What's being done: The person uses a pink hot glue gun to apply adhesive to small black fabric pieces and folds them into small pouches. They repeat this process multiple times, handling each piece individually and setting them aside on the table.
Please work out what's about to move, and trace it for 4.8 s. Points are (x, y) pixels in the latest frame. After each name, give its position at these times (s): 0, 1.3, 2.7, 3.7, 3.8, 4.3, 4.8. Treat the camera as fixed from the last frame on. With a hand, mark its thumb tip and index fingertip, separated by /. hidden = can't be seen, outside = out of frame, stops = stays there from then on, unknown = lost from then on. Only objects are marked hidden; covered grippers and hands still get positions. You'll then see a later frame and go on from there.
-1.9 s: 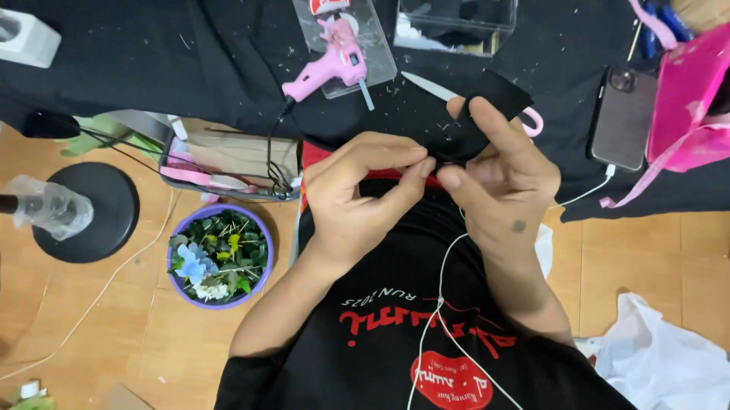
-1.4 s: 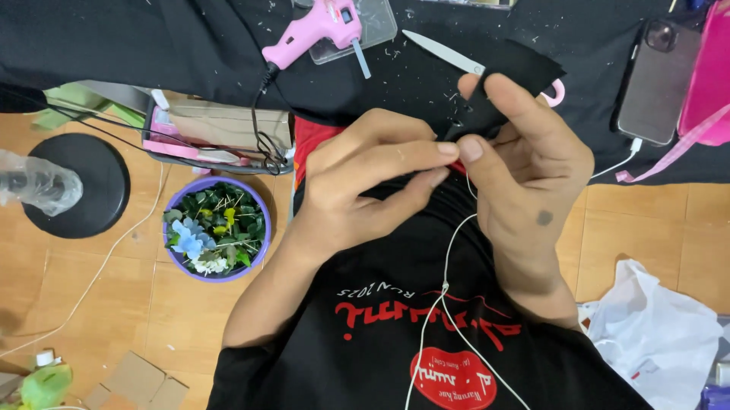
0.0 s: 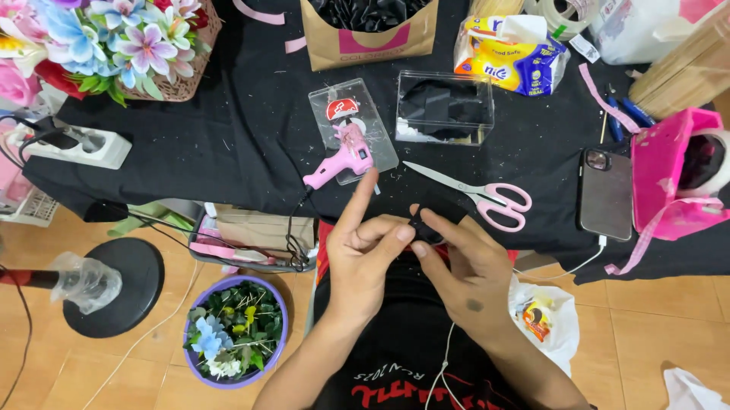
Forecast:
pink hot glue gun: (346, 156) (346, 156) (346, 156) (346, 140) (330, 143) (369, 109) (370, 109)
black fabric piece: (436, 216) (468, 206) (413, 182) hidden hidden hidden hidden
black fabric piece: hidden hidden hidden (463, 99) (447, 102) (432, 100) (428, 100)
left hand: (409, 236)/(367, 171) (468, 223)/(446, 150) (404, 193)/(391, 181) (336, 148)/(341, 118) (327, 145)/(321, 120) (359, 121)/(348, 95) (360, 127)/(347, 108)
right hand: (419, 248)/(430, 212) (482, 229)/(518, 223) (443, 202)/(448, 192) (472, 92)/(467, 85) (452, 99)/(448, 81) (423, 113)/(425, 89) (415, 116)/(419, 87)

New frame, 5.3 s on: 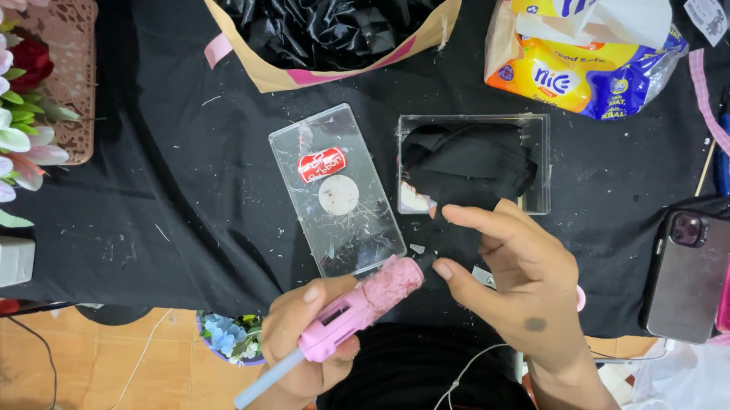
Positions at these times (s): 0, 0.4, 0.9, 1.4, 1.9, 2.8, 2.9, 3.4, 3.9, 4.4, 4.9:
pink hot glue gun: (360, 307) (358, 298) (331, 225) stops
black fabric piece: (456, 239) (451, 264) (452, 238) (449, 247) (452, 244) (451, 240) (443, 243) (424, 265) (455, 266) (443, 260) (446, 270)
left hand: (348, 338)/(317, 290) (347, 325)/(322, 283) (347, 282)/(353, 261) (425, 288)/(400, 298) (415, 295)/(426, 291) (403, 313)/(329, 177) (407, 272)/(332, 186) (390, 259)/(378, 195) (436, 272)/(437, 185) (432, 275)/(406, 215) (435, 282)/(413, 223)
right hand: (437, 263)/(450, 209) (441, 291)/(451, 235) (444, 271)/(457, 208) (436, 281)/(451, 226) (439, 273)/(445, 226) (432, 281)/(444, 229) (430, 283)/(441, 226) (437, 297)/(429, 285) (446, 283)/(483, 249) (450, 275)/(498, 251) (464, 288)/(472, 287)

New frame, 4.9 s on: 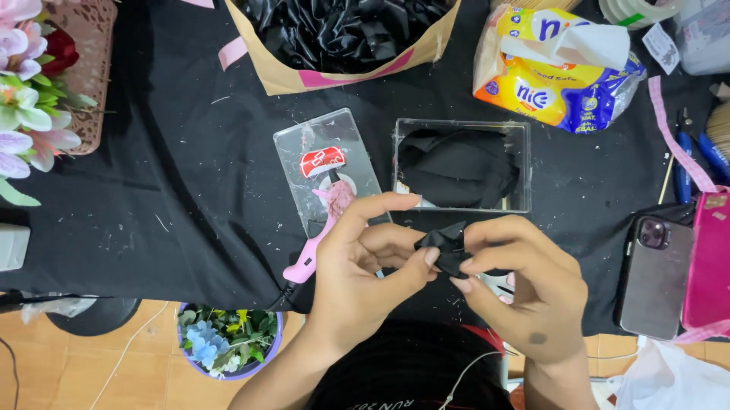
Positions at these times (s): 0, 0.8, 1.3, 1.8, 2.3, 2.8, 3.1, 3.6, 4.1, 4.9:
pink hot glue gun: (328, 219) (328, 219) (328, 219) (328, 219) (328, 219) (328, 219) (328, 219) (312, 213) (318, 265) (350, 333)
black fabric piece: (445, 249) (462, 278) outside outside outside hidden hidden hidden hidden hidden
black fabric piece: hidden hidden hidden hidden hidden hidden hidden hidden (432, 335) (477, 321)
left hand: (435, 259)/(416, 204) (459, 298)/(447, 216) outside/(405, 339) outside outside (390, 278)/(400, 269) (282, 59)/(252, 113) (299, 267)/(295, 206) (410, 330)/(397, 294) (374, 395)/(361, 333)
right hand: (460, 269)/(468, 266) (478, 302)/(495, 254) outside outside outside (518, 327)/(548, 287) (448, 166)/(461, 136) (470, 178)/(499, 149) (439, 334)/(501, 318) (462, 335)/(456, 305)

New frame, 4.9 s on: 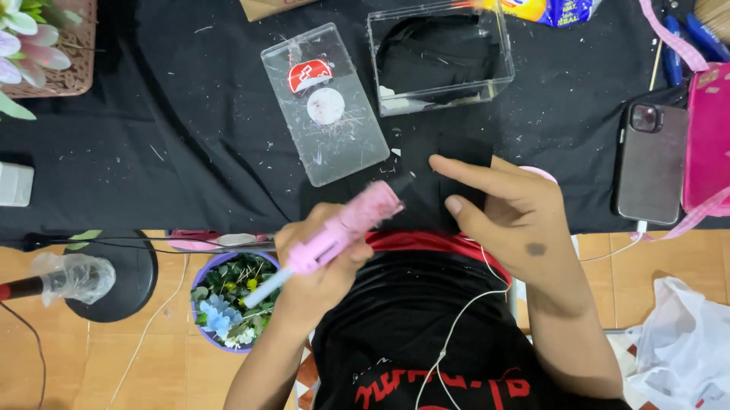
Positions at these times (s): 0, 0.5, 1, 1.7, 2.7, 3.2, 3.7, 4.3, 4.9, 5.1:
pink hot glue gun: (346, 227) (339, 225) (318, 214) (372, 161) (383, 235) (379, 237) (345, 161) (321, 156) stops
black fabric piece: (462, 177) (479, 79) outside (444, 190) (464, 187) (472, 175) (473, 177) (450, 170) stops
left hand: (366, 250)/(354, 218) (362, 239)/(352, 227) (340, 230)/(337, 216) (450, 198)/(418, 131) (402, 266)/(380, 224) (400, 268)/(371, 229) (347, 193)/(322, 152) (416, 210)/(411, 206) (417, 214)/(434, 208) (415, 217)/(434, 213)
right hand: (449, 196)/(440, 162) (472, 76)/(468, 50) outside/(498, 3) (442, 96)/(432, 95) (448, 197)/(451, 161) (451, 200)/(459, 147) (471, 200)/(471, 147) (442, 225)/(457, 144) (444, 197)/(456, 150) (442, 199)/(452, 153)

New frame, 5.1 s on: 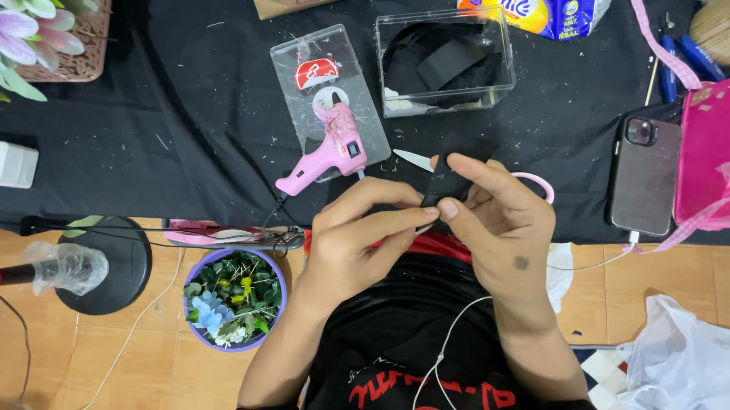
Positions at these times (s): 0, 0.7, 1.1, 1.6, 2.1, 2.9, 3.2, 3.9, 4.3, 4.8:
black fabric piece: (454, 173) (449, 181) (456, 181) (421, 215) (421, 214) (432, 210) (432, 213) (450, 217) (450, 196) (424, 188)
left hand: (416, 215)/(434, 211) (421, 213)/(398, 165) (395, 245)/(352, 121) (388, 200)/(372, 156) (410, 198)/(409, 150) (432, 220)/(408, 158) (435, 229)/(419, 154) (445, 247)/(442, 139) (437, 217)/(409, 156) (415, 198)/(385, 179)
right hand: (443, 200)/(454, 156) (435, 211)/(448, 162) (439, 203)/(461, 157) (458, 221)/(472, 156) (429, 235)/(442, 227) (452, 243)/(467, 224) (450, 240)/(448, 242) (457, 230)/(493, 207) (483, 235)/(505, 161) (446, 208)/(449, 212)

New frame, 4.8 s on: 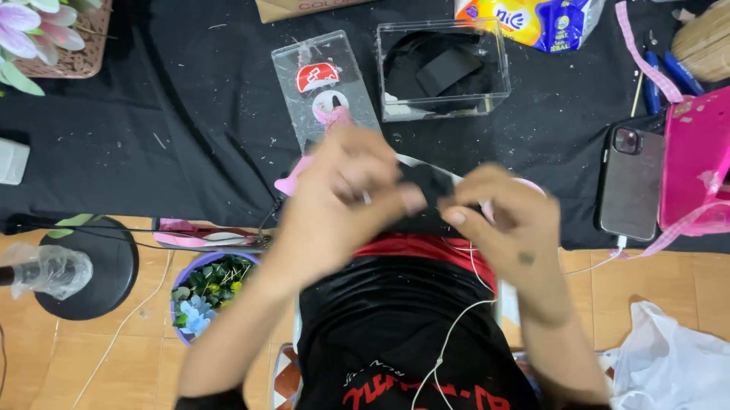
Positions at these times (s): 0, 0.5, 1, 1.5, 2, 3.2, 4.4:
pink hot glue gun: (323, 142) (323, 142) (323, 142) (323, 142) (339, 138) (363, 219) (333, 147)
black fabric piece: (447, 71) (424, 120) (402, 168) (397, 180) (448, 183) (454, 164) (458, 161)
left hand: (416, 198)/(388, 178) outside (398, 167)/(390, 116) (388, 157)/(382, 138) (316, 177)/(326, 121) (352, 248)/(333, 202) (424, 201)/(423, 196)
right hand: (446, 209)/(449, 213) (446, 79)/(440, 48) (407, 158)/(433, 181) (436, 188)/(411, 195) (443, 176)/(443, 162) (439, 192)/(449, 130) (463, 193)/(479, 133)

